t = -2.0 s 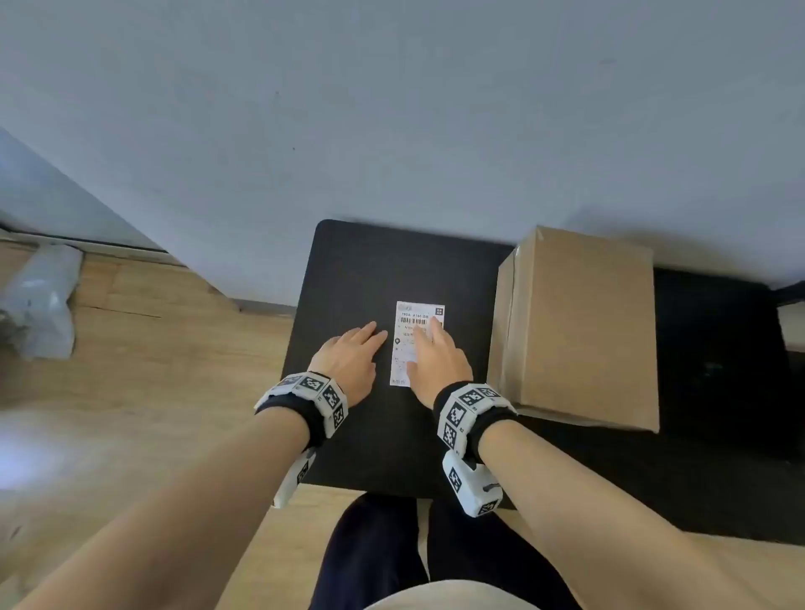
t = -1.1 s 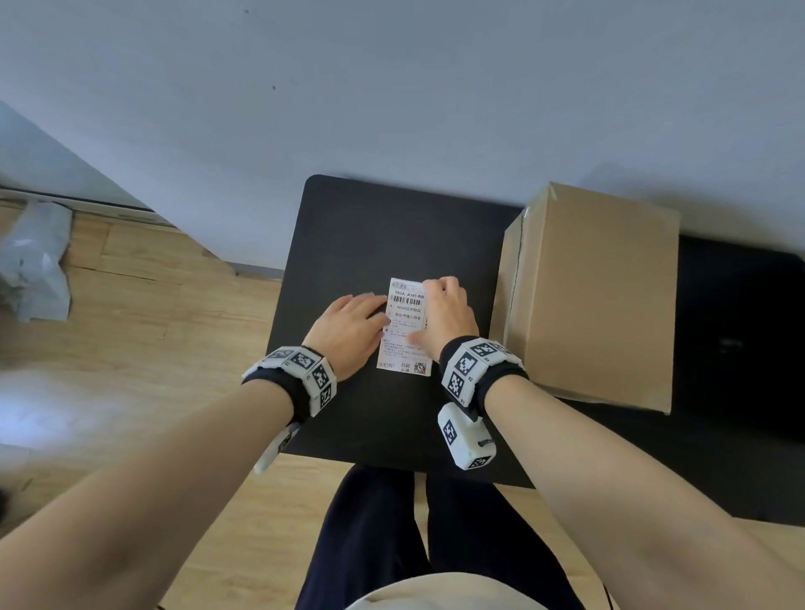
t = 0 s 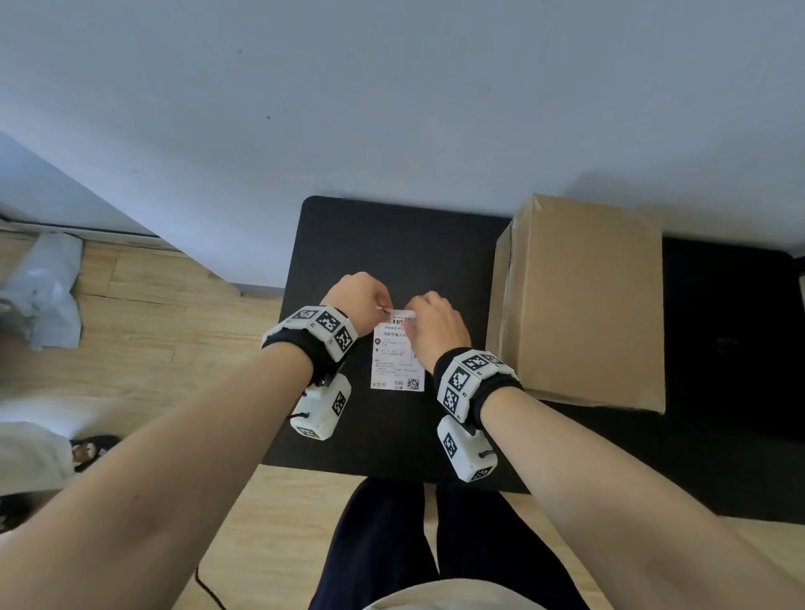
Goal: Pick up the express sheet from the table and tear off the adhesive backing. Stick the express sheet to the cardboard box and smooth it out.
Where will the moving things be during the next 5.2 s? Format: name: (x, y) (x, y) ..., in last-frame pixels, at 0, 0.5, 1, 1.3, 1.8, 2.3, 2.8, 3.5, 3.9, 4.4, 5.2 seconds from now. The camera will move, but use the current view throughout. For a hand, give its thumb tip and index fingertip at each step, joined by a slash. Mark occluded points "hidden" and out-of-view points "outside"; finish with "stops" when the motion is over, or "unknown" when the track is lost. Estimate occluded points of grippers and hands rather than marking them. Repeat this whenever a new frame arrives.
white printed shipping label: (398, 350) (418, 288) (470, 257) (488, 269) (513, 282) (518, 275) (537, 241) (554, 221) (547, 236) (589, 205) (621, 259)
blank white backing paper: hidden hidden hidden hidden hidden hidden (537, 256) (438, 328) (449, 343) (522, 366) (522, 366)
left hand: (388, 312)/(390, 314) (398, 239)/(395, 255) (434, 203)/(441, 234) (468, 196)/(474, 214) (520, 192)/(523, 219) (536, 197)/(536, 219) (455, 223)/(463, 231) (391, 297)/(407, 301) (430, 289)/(436, 283) (602, 259)/(572, 248) (596, 272)/(595, 257)
right hand: (404, 323)/(408, 308) (432, 232)/(426, 240) (464, 211)/(450, 206) (481, 209)/(468, 205) (524, 218)/(514, 217) (548, 206)/(533, 211) (584, 195)/(569, 197) (620, 192)/(606, 190) (614, 211)/(599, 211) (648, 195)/(625, 195) (655, 285)/(652, 280)

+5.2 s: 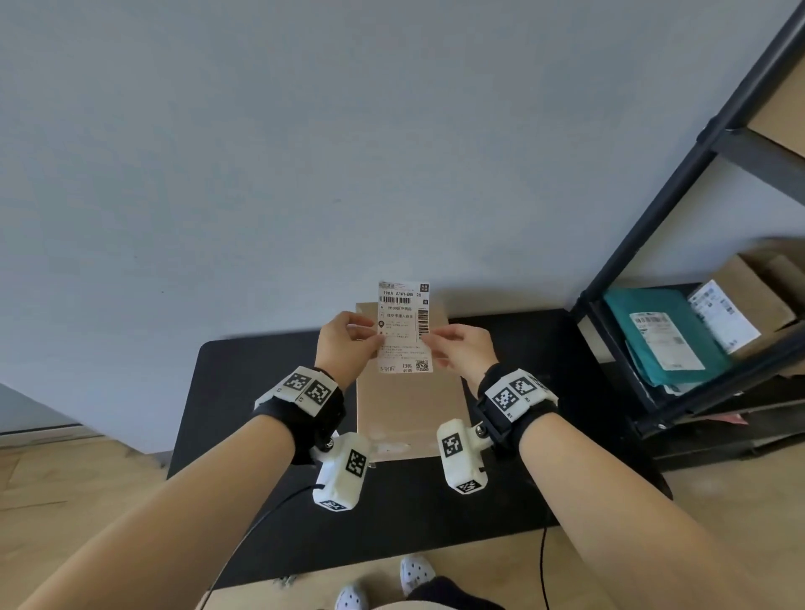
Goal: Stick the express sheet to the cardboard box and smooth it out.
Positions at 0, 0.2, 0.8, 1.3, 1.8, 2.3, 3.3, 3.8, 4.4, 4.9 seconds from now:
white printed shipping label: (404, 327) (405, 343) (404, 356) stops
left hand: (379, 337)/(373, 327) (383, 359)/(374, 342) (385, 371)/(379, 355) (386, 375)/(383, 356) (384, 396)/(387, 372) (387, 409)/(381, 364) (389, 390)/(375, 346) (388, 402)/(369, 341) (390, 409)/(368, 342) (388, 411)/(366, 342)
right hand: (423, 337)/(426, 336) (422, 354)/(428, 348) (420, 362)/(429, 352) (419, 362)/(431, 347) (415, 369)/(408, 353) (397, 420)/(387, 385) (421, 355)/(419, 331) (389, 347)/(386, 321) (389, 381)/(376, 355) (417, 421)/(403, 386)

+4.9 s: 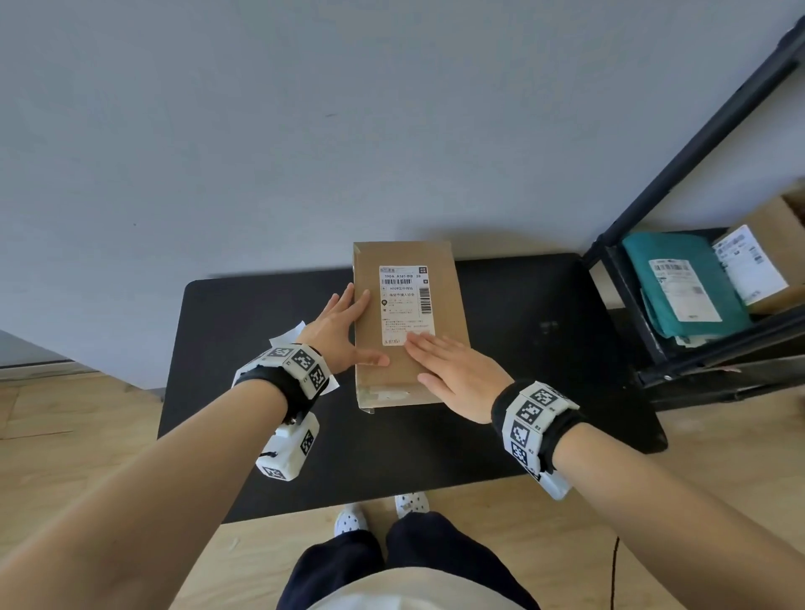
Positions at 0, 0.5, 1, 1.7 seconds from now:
left hand: (388, 360)/(365, 287) (388, 367)/(379, 300) (389, 368)/(365, 290) (389, 368)/(359, 288)
right hand: (419, 372)/(405, 335) (430, 361)/(429, 320) (421, 325)/(421, 293) (383, 306)/(382, 275)

